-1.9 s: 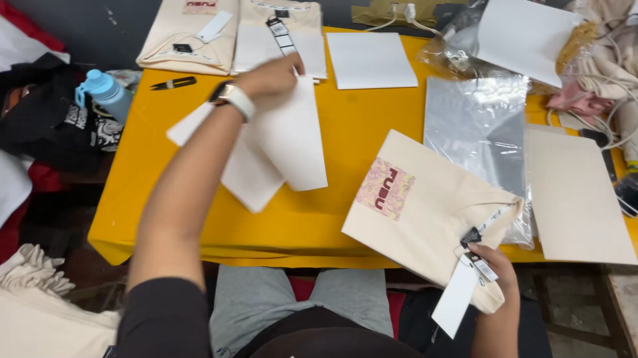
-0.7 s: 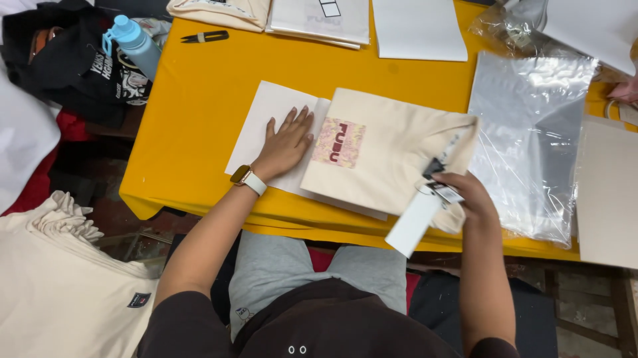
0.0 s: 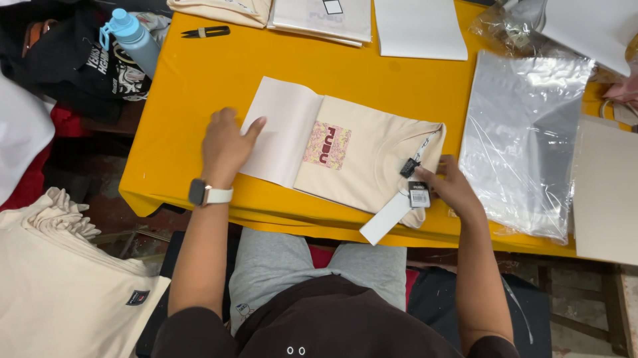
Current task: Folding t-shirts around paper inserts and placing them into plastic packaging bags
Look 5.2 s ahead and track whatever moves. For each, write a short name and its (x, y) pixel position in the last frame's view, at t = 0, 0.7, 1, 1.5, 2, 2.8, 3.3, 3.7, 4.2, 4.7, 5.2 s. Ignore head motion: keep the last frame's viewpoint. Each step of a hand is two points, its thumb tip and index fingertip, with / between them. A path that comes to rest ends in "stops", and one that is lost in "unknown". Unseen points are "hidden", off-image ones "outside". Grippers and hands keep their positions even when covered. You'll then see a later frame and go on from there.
cream FUBU t-shirt with tags: (369, 157) (378, 159) (377, 164) (381, 166) (382, 166) (386, 164) (386, 167) stops
white paper insert sheet: (283, 134) (345, 143) (336, 147) (353, 155) stops
left hand: (265, 122)/(242, 113) (371, 174)/(371, 174) (368, 191)/(372, 187) (353, 167)/(355, 141) (379, 168)/(375, 145) (353, 130)/(347, 108) (352, 172)/(350, 141) (356, 172)/(352, 150) (355, 173)/(345, 141) (352, 175)/(338, 128) (352, 176)/(341, 129)
right hand: (412, 171)/(432, 155) (402, 222)/(396, 189) (428, 204)/(421, 177) (409, 203)/(395, 185) (430, 198)/(412, 171) (384, 201)/(363, 181) (386, 199)/(365, 184) (366, 184)/(365, 139) (399, 169)/(402, 147) (390, 159)/(395, 154) (399, 149)/(393, 141)

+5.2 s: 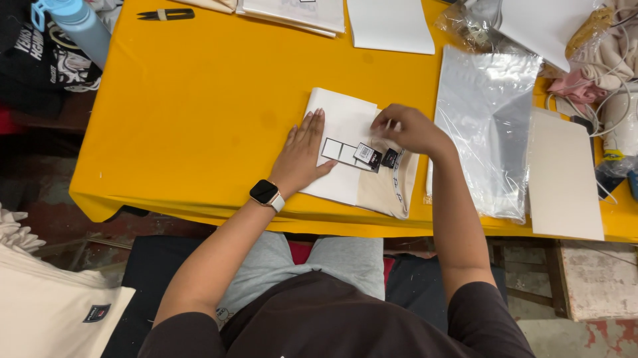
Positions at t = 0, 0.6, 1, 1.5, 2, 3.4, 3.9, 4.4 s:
cream FUBU t-shirt with tags: (361, 153) (361, 153) (361, 155) (336, 154) stops
white paper insert sheet: (337, 145) (337, 145) (334, 145) (306, 146) stops
clear plastic packaging bag: (483, 131) (483, 131) (483, 131) (471, 132) (476, 138) (450, 155) (473, 47) (298, 23)
left hand: (334, 163)/(322, 115) (336, 166)/(327, 117) (338, 165)/(334, 116) (334, 166)/(330, 115) (342, 165)/(336, 118) (338, 165)/(332, 122) (341, 148)/(332, 102) (250, 22)/(233, 10)
right hand: (381, 134)/(375, 127) (354, 166)/(360, 138) (395, 173)/(419, 160) (491, 76)/(523, 50) (510, 110)/(530, 103) (465, 68)/(466, 68) outside outside

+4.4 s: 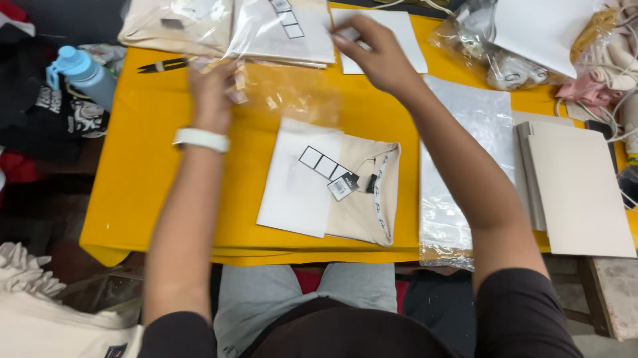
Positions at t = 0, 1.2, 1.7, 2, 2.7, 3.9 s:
cream FUBU t-shirt with tags: (331, 185) (319, 198) (315, 194) (323, 197) (321, 207) (316, 198)
white paper insert sheet: (299, 179) (286, 192) (286, 182) (290, 187) (290, 198) (283, 180)
clear plastic packaging bag: (281, 65) (212, 122) (209, 139) (208, 127) (226, 133) (247, 158)
left hand: (238, 66)/(221, 57) (259, 135)/(272, 122) (253, 179)/(262, 147) (240, 141)/(238, 133) (276, 171)/(288, 147) (301, 226)/(301, 227)
right hand: (334, 38)/(333, 34) (307, 153)/(304, 146) (306, 147)/(295, 113) (319, 152)/(313, 111) (307, 161)/(306, 114) (327, 143)/(322, 134)

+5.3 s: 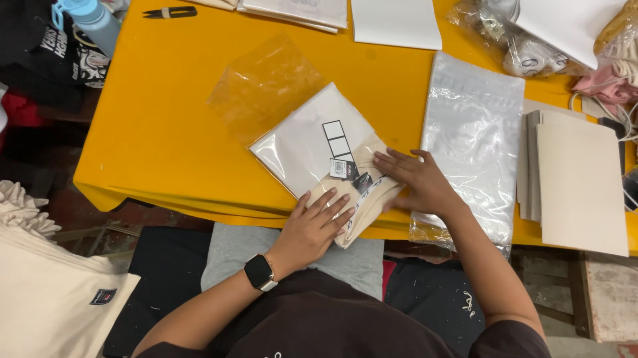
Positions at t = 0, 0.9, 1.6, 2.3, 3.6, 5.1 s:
cream FUBU t-shirt with tags: (329, 164) (287, 148) (296, 159) (313, 141) (321, 101) (312, 123)
white paper insert sheet: (309, 139) (253, 156) (290, 195) (297, 177) (320, 80) (313, 104)
clear plastic packaging bag: (299, 129) (285, 147) (297, 158) (315, 126) (322, 129) (319, 141)
left hand: (344, 231)/(355, 211) (335, 98)/(334, 88) (255, 88)/(252, 92) (228, 70)/(236, 74) (285, 155)/(280, 138) (302, 164)/(307, 129)
right hand: (382, 213)/(375, 164) (408, 112)/(416, 111) (363, 116)/(343, 124) (431, 101)/(441, 117) (360, 156)/(367, 152) (374, 254)/(368, 250)

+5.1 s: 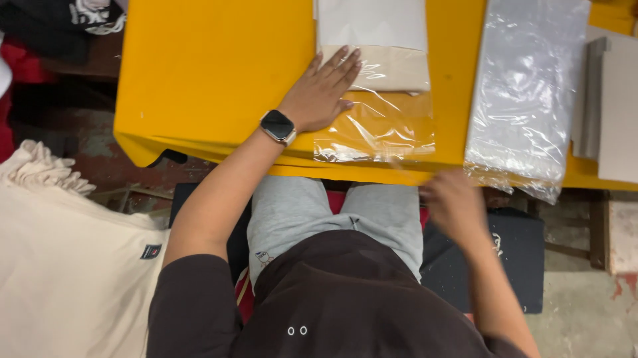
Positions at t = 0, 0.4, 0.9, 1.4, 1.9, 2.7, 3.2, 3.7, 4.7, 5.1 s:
cream FUBU t-shirt with tags: (373, 42) (373, 42) (373, 42) (373, 42) (388, 62) (370, 58) (373, 57) (380, 66) (364, 74) (372, 59)
white paper insert sheet: (371, 22) (371, 22) (371, 22) (371, 22) (384, 39) (366, 35) (374, 35) (376, 39) (361, 48) (371, 34)
clear plastic packaging bag: (374, 75) (375, 64) (376, 83) (383, 73) (379, 63) (366, 57) (365, 56) (373, 68) (362, 75) (370, 61)
left hand: (354, 103)/(361, 62) (343, 101)/(358, 64) (315, 202)/(347, 135) (332, 133)/(343, 125) (322, 95)/(326, 103) (315, 94)/(309, 91) (337, 69)/(338, 41) (361, 105)/(346, 45) (349, 21)/outside (354, 76)/(347, 36)
right hand: (430, 195)/(424, 190) (499, 178)/(495, 155) (425, 151)/(413, 132) (451, 119)/(430, 125) (442, 92)/(430, 103) (422, 83)/(420, 93) (419, 69)/(417, 79) (408, 147)/(413, 143) (379, 26)/outside (416, 136)/(422, 94)

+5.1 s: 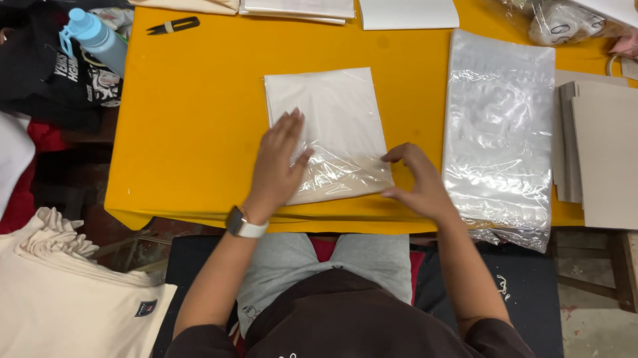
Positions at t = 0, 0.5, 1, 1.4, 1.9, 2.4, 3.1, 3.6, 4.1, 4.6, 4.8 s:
cream FUBU t-shirt with tags: (327, 135) (325, 135) (325, 135) (325, 135) (327, 135) (335, 92) (323, 142) (322, 147) (329, 61) outside outside
white paper insert sheet: (324, 113) (322, 116) (322, 116) (322, 116) (324, 114) (335, 81) (325, 171) (323, 175) (331, 96) outside outside
clear plastic packaging bag: (327, 135) (325, 135) (325, 135) (325, 135) (327, 135) (335, 92) (323, 142) (322, 147) (329, 61) outside outside
left hand: (312, 150)/(303, 115) (319, 162)/(297, 129) (322, 185)/(299, 138) (322, 118)/(308, 89) (309, 114)/(297, 87) (269, 108)/(248, 89) (321, 143)/(312, 108) (272, 127)/(266, 96) (281, 92)/(263, 61) (260, 10)/outside outside
right hand: (377, 201)/(383, 158) (380, 140)/(392, 147) (378, 162)/(384, 133) (331, 121)/(323, 95) (359, 102)/(358, 85) (410, 98)/(424, 88) (326, 138)/(317, 111) (379, 117)/(384, 102) (382, 81)/(393, 66) (329, 18)/outside (320, 19)/outside

